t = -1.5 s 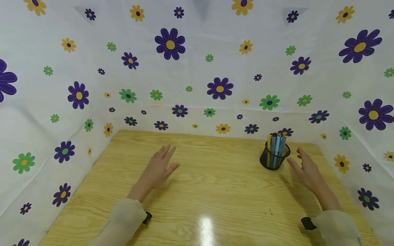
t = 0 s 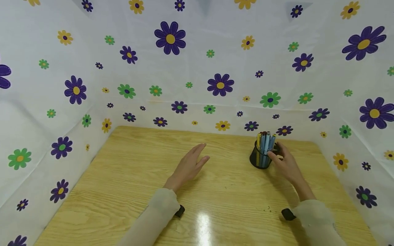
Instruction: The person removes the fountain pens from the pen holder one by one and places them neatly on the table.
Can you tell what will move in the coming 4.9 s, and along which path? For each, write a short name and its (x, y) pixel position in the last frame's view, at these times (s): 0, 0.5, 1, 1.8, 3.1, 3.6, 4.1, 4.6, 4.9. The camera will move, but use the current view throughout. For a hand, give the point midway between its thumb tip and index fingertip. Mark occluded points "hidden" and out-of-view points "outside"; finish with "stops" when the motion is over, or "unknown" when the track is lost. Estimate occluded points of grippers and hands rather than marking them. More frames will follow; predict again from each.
black mesh pen holder: (263, 155) (247, 156) (233, 158) (217, 160) (195, 167) (188, 169) stops
yellow fountain pen: hidden hidden hidden hidden (203, 154) (196, 156) (196, 157) (196, 157) (200, 150)
right hand: (271, 145) (254, 146) (239, 147) (223, 149) (199, 158) (195, 157) (197, 149) (197, 149) (202, 142)

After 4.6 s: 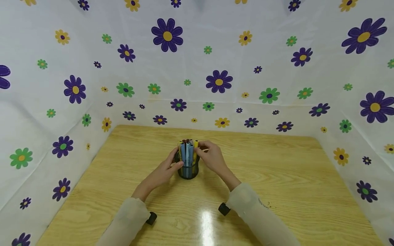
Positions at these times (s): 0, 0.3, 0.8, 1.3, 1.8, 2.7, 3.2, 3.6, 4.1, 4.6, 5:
yellow fountain pen: (195, 154) (199, 147) (214, 136) (240, 135) (250, 146) (229, 166) (215, 171) (209, 173) (205, 172) stops
right hand: (196, 147) (201, 140) (220, 127) (245, 128) (254, 137) (232, 154) (218, 159) (211, 159) (206, 159) stops

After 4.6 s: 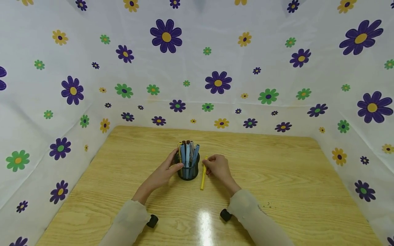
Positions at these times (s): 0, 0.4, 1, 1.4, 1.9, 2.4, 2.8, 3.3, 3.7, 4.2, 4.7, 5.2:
blue fountain pen: (195, 158) (195, 158) (195, 158) (195, 158) (195, 158) (195, 158) (195, 158) (198, 154) (206, 152) (231, 148) (248, 152) (250, 154)
right hand: (205, 162) (205, 160) (211, 154) (205, 148) (198, 147) (195, 151) (196, 150) (202, 145) (215, 145) (238, 140) (255, 142) (256, 143)

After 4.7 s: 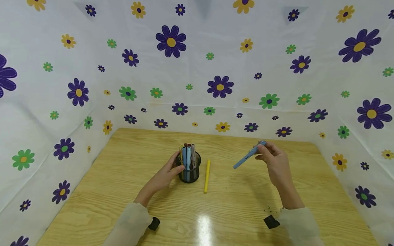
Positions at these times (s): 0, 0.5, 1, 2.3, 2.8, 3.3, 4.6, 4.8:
blue fountain pen: (249, 155) (251, 157) (239, 161) (223, 171) (220, 174) (218, 175) (214, 175) (214, 175)
right hand: (256, 145) (257, 146) (244, 149) (228, 157) (223, 160) (221, 161) (216, 160) (216, 161)

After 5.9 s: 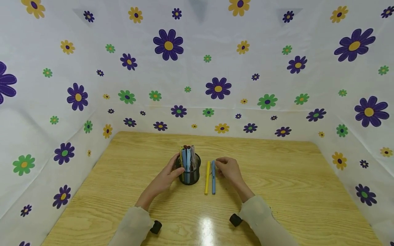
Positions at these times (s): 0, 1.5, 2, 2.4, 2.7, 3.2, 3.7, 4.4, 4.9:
pale gray fountain pen: (193, 158) (193, 158) (193, 158) (194, 159) (194, 159) (196, 159) (197, 158) (199, 154) (201, 152)
right hand: (216, 160) (195, 149) (193, 148) (193, 150) (194, 150) (197, 150) (199, 149) (203, 146) (206, 144)

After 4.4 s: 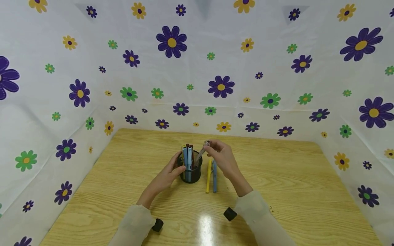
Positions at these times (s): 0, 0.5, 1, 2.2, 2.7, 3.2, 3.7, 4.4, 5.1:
pale gray fountain pen: (201, 153) (203, 151) (207, 150) (228, 150) (235, 155) (237, 160) (234, 170) (229, 175) (227, 174)
right hand: (205, 145) (208, 143) (215, 140) (236, 140) (242, 144) (243, 149) (239, 155) (233, 160) (231, 158)

